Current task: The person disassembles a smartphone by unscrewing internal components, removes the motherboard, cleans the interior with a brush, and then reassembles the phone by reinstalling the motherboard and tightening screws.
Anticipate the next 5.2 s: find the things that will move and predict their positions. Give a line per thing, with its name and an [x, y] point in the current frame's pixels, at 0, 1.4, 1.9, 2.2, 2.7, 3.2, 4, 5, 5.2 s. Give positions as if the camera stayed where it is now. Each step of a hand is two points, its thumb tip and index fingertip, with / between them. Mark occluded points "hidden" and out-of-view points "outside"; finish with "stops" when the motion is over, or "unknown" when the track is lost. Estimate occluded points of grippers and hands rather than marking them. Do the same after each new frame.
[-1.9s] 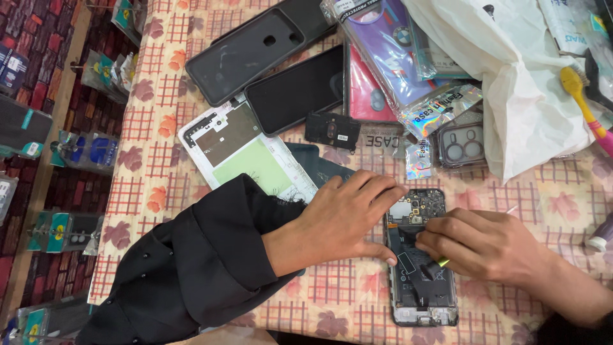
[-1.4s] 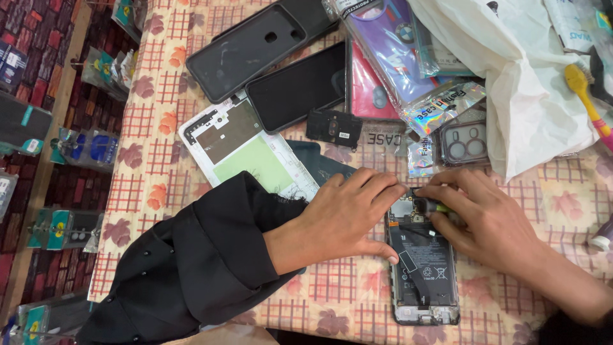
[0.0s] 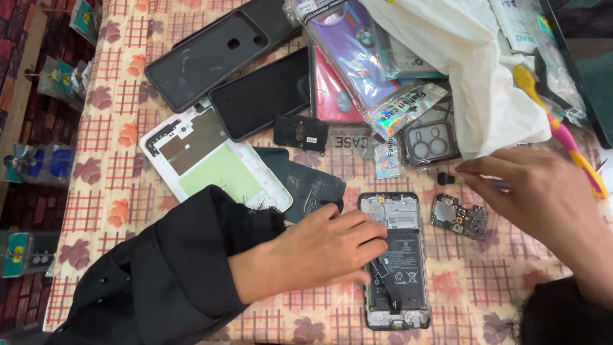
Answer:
green and black screwdriver: [490, 182] [476, 189] stops
yellow and pink toothbrush: [559, 130] [425, 206] [429, 196] [428, 210] [443, 208] [473, 214] [474, 195] [427, 213] [423, 204]
left hand: [364, 284]/[376, 248] [362, 290]/[370, 263] [367, 300]/[361, 267] [362, 289]/[361, 266] [363, 292]/[360, 267] [370, 312]/[360, 268] [366, 292]/[369, 260] stops
right hand: [470, 181]/[471, 171] [474, 205]/[451, 189] [466, 198]/[454, 186] [463, 207]/[454, 195] [479, 193]/[467, 191] [498, 198]/[481, 196] [504, 192]/[485, 201] [458, 218]/[444, 206] [456, 213]/[446, 203]

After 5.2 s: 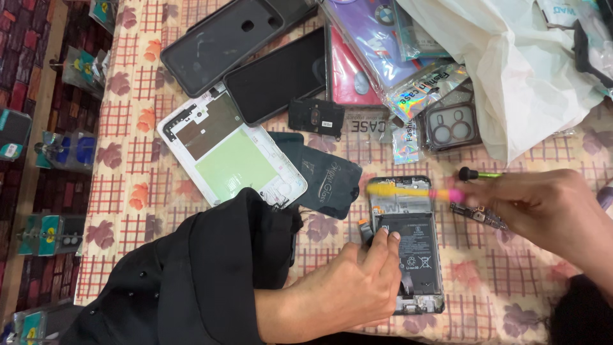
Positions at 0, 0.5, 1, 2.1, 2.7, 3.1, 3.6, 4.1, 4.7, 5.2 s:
yellow and pink toothbrush: [443, 194] [448, 207] [459, 191] [497, 183] [494, 202] [481, 185] [446, 267] [449, 259] [501, 272] [474, 283]
opened smartphone with exposed battery: [406, 245] [405, 242] [406, 246] [407, 246] [406, 245] [405, 244] [399, 225] stops
left hand: [383, 282]/[383, 249] [382, 281]/[380, 249] [381, 280]/[381, 249] [384, 283]/[385, 248] [383, 279]/[382, 248] [388, 303]/[381, 250] [367, 291]/[368, 241] [367, 282]/[369, 239] stops
right hand: [479, 204]/[467, 194] [484, 201]/[470, 188] [495, 191]/[484, 178] [536, 189]/[518, 180] [531, 185]/[511, 188] [513, 196]/[501, 189] [506, 263]/[476, 255] [493, 260]/[468, 256] [531, 255]/[511, 259] [513, 265]/[493, 265]

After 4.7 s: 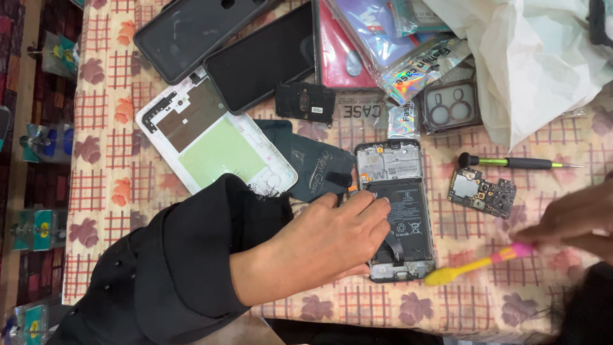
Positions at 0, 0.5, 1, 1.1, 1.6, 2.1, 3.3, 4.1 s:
yellow and pink toothbrush: [504, 255] [473, 270] [586, 154] [596, 133] [567, 130] stops
phone motherboard: [482, 193] [482, 193] [482, 193] [482, 193] [482, 193] [487, 209] [397, 152] [390, 168]
left hand: [364, 273]/[362, 229] [366, 270]/[362, 227] [367, 273]/[364, 229] [367, 273]/[363, 228] [371, 272]/[366, 231] [373, 249]/[368, 238] [380, 253]/[377, 246] [382, 258]/[382, 247]
right hand: [535, 235]/[514, 239] [517, 247]/[495, 247] [547, 251]/[520, 232] [546, 250]/[518, 227] [512, 217]/[513, 173] [507, 228]/[498, 187] [424, 163]/[417, 141] [415, 157]/[405, 145]

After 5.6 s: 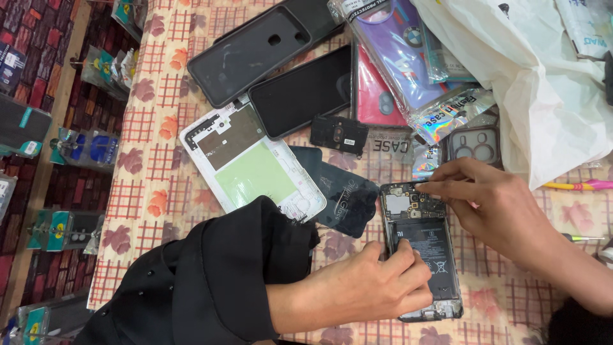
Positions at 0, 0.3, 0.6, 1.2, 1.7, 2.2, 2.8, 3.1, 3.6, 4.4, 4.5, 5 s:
left hand: [406, 286]/[407, 278] [406, 286]/[407, 278] [406, 287]/[410, 275] [375, 223]/[376, 215] [365, 232]/[379, 217] [383, 238]/[382, 216] [398, 259]/[385, 221] [397, 242]/[392, 218] [399, 240]/[407, 231] [401, 234]/[417, 224] [401, 236]/[416, 223] [400, 235]/[425, 220]
right hand: [457, 203]/[423, 187] [449, 204]/[423, 187] [431, 214]/[413, 195] [450, 217]/[417, 205] [401, 293]/[393, 263] [423, 281]/[429, 241] [426, 247]/[423, 228] [427, 249]/[414, 234] [428, 312]/[400, 276] [426, 328]/[398, 284] [425, 325]/[397, 283] [426, 319]/[398, 285]

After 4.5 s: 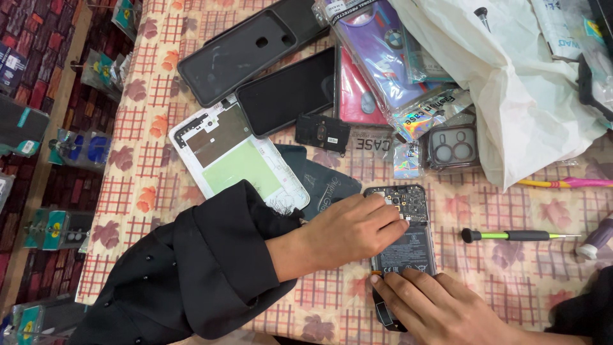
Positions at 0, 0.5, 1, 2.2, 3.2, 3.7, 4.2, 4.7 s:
left hand: [387, 233]/[401, 221] [386, 233]/[410, 218] [386, 233]/[403, 221] [375, 217]/[366, 204] [381, 216]/[373, 203] [382, 218]/[372, 202] [384, 218]/[369, 207] [382, 222]/[367, 216]
right hand: [411, 323]/[384, 281] [412, 317]/[384, 282] [413, 321]/[381, 279] [420, 246]/[384, 224] [416, 256]/[387, 235] [418, 262]/[388, 231] [415, 261]/[388, 231] [407, 260]/[384, 234]

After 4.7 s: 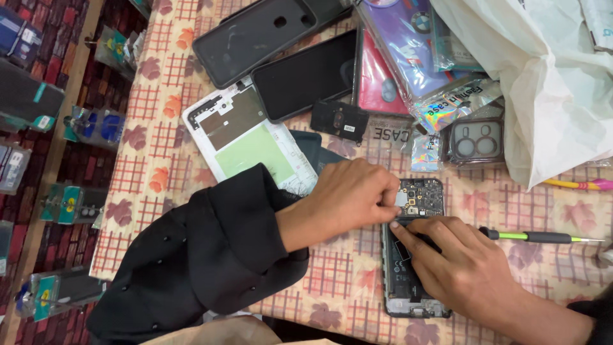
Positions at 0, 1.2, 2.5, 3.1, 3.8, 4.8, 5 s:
green and black screwdriver: [538, 237] [538, 237] [523, 235] [534, 210] [521, 213] [541, 264] [544, 267]
black motherboard cover plate: [339, 121] [343, 127] [420, 201] [417, 197] stops
left hand: [396, 216]/[380, 209] [349, 126]/[334, 119] [406, 204]/[400, 178] [373, 177]/[388, 160] [338, 150]/[342, 151] [426, 240]/[422, 231] [426, 237]/[421, 231]
right hand: [420, 256]/[398, 228] [516, 251]/[527, 209] [498, 233]/[571, 248] [499, 215]/[581, 211] [505, 222]/[512, 191] [495, 277]/[485, 274] [504, 275]/[488, 255]

